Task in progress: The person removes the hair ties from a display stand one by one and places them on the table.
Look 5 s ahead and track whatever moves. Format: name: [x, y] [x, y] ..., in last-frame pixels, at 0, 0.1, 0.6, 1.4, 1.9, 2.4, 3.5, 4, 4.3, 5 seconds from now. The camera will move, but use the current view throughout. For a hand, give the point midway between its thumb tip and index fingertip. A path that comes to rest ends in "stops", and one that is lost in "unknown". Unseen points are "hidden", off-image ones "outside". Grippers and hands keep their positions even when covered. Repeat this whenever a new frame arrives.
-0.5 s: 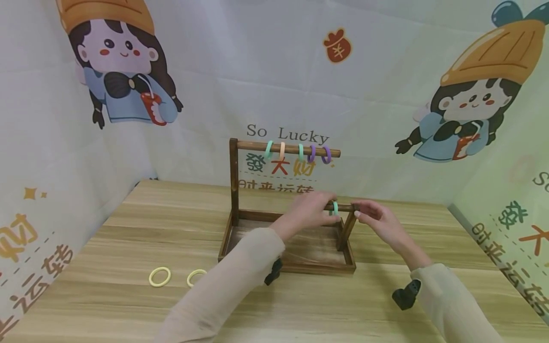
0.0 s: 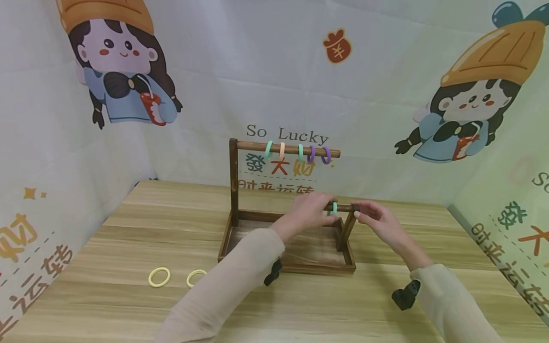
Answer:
green hair tie: [335, 208] [334, 208] [325, 206] [302, 203] [287, 204] [276, 218] [275, 278] [274, 286] stops
left hand: [327, 207] [326, 206] [317, 205] [297, 199] [286, 198] [277, 213] [277, 268] [276, 276] [276, 278] [256, 244]

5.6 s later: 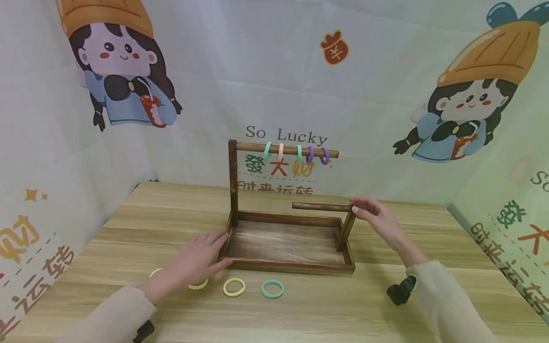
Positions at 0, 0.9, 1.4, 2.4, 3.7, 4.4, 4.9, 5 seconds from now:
purple hair tie: [325, 155] [325, 155] [325, 155] [325, 155] [329, 154] [348, 155] [355, 167] [357, 171]
right hand: [339, 201] [339, 163] [324, 153] [314, 156] [316, 154] [334, 154] [342, 167] [343, 170]

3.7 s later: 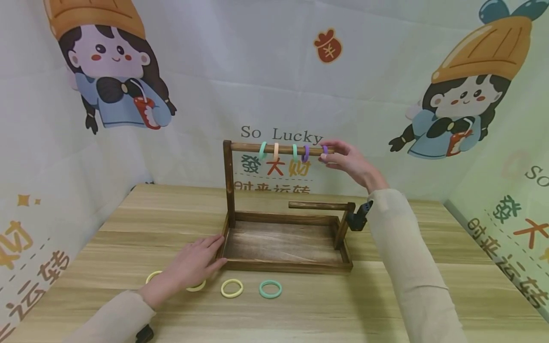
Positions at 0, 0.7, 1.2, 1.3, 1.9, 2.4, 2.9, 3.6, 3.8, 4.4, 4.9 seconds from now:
purple hair tie: [325, 152] [344, 153] [351, 166] [353, 170] [355, 187] [359, 204] [354, 229] [333, 263] [329, 267] [314, 283] [308, 288]
right hand: [312, 153] [329, 153] [338, 166] [339, 169] [341, 185] [342, 203] [336, 225] [316, 257] [312, 261] [300, 277] [292, 283]

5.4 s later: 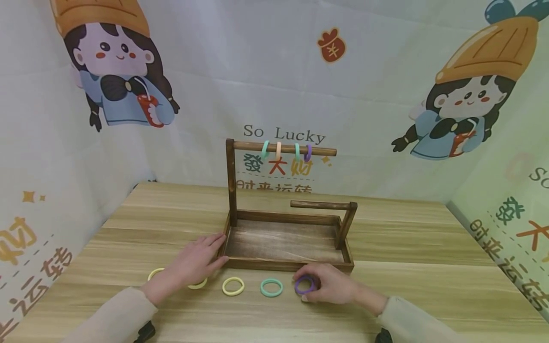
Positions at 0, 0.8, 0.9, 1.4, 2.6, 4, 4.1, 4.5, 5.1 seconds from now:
purple hair tie: [309, 152] [309, 152] [309, 152] [309, 152] [309, 152] [312, 150] [314, 150] [328, 150] [345, 151]
right hand: [290, 281] [301, 248] [304, 237] [315, 187] [303, 152] [298, 153] [300, 153] [313, 152] [330, 152]

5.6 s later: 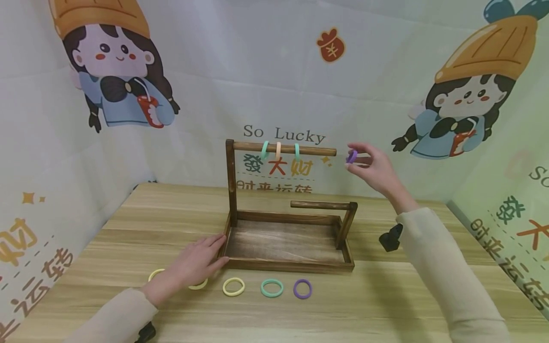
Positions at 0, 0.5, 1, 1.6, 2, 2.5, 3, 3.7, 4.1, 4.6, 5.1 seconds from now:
purple hair tie: [352, 157] [356, 167] [359, 177] [355, 193] [352, 207] [348, 227] [341, 252] [335, 277] [334, 283] [334, 287] [331, 289]
right hand: [335, 156] [339, 166] [343, 176] [340, 191] [337, 204] [333, 224] [327, 246] [322, 270] [320, 276] stops

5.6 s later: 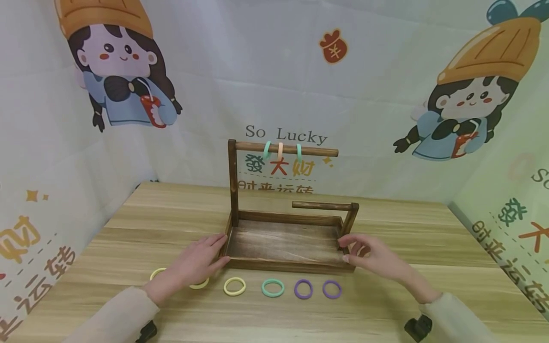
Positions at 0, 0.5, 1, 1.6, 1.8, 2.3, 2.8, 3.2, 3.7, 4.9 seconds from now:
green hair tie: [299, 152] [299, 152] [299, 152] [299, 152] [299, 152] [299, 152] [299, 152] [298, 151] [303, 151] [342, 153]
right hand: [329, 245] [336, 212] [341, 175] [322, 149] [312, 145] [294, 147] [290, 152] [288, 154] [291, 153] [327, 153]

